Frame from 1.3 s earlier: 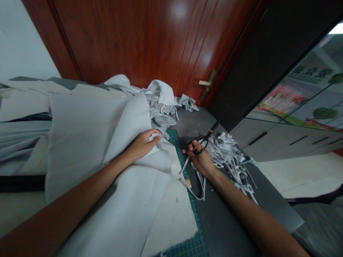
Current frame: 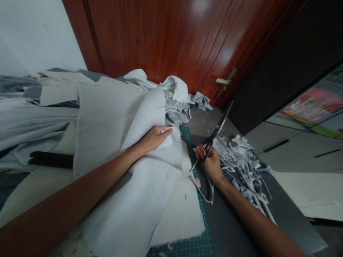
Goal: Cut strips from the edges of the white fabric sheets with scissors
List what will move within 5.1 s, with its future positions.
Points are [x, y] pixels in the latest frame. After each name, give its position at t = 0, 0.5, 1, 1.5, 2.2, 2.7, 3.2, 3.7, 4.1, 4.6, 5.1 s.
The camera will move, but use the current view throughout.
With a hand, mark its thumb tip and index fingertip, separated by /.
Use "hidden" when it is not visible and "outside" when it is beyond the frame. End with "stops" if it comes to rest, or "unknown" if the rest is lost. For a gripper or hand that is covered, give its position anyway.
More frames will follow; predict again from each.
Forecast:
black tailor's scissors: [217, 129] [209, 129] [222, 144] [216, 150] [208, 144] [189, 148] stops
left hand: [174, 130]/[175, 132] [175, 130]/[175, 135] [175, 129]/[176, 132] [175, 130]/[175, 136] [175, 130]/[174, 136] [173, 126]/[174, 131] [167, 119]/[169, 125] stops
right hand: [197, 148]/[199, 152] [197, 154]/[195, 154] [194, 161]/[192, 152] [191, 160]/[188, 154] [189, 156]/[188, 157] [187, 158]/[193, 158] [189, 157]/[197, 159] [190, 155]/[199, 160] stops

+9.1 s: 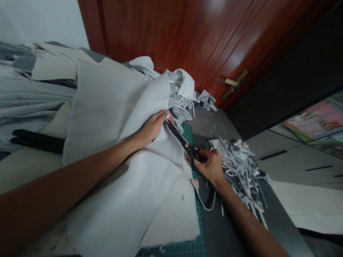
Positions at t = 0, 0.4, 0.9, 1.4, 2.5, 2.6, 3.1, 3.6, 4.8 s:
black tailor's scissors: [186, 146] [186, 146] [186, 145] [205, 138] [185, 146] [185, 147] [201, 139] [209, 137] [189, 141]
left hand: [170, 112]/[170, 122] [171, 112]/[169, 122] [171, 113]/[170, 123] [172, 113]/[171, 121] [172, 114]/[174, 126] [171, 114]/[174, 125] [175, 116]/[174, 126] [181, 126]/[179, 124] [180, 130]/[180, 128]
right hand: [192, 155]/[199, 162] [192, 156]/[197, 161] [192, 154]/[199, 162] [197, 149]/[202, 161] [194, 156]/[195, 159] [194, 156]/[196, 159] [195, 151]/[202, 160] [199, 148]/[205, 159] [193, 152]/[198, 153]

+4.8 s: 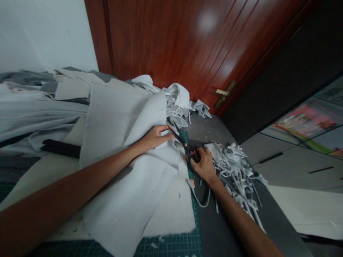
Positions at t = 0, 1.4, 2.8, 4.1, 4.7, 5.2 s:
right hand: [189, 156]/[194, 157] [188, 156]/[192, 155] [188, 157]/[191, 152] [190, 157]/[193, 152] [188, 156]/[191, 150] [188, 154]/[192, 153]

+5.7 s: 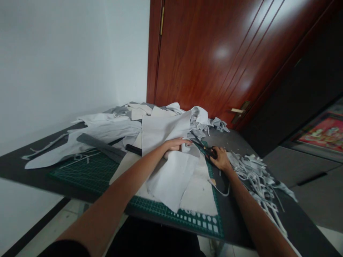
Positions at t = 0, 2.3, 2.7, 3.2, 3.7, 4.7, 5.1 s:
white fabric sheet: [173, 158] [177, 152] stops

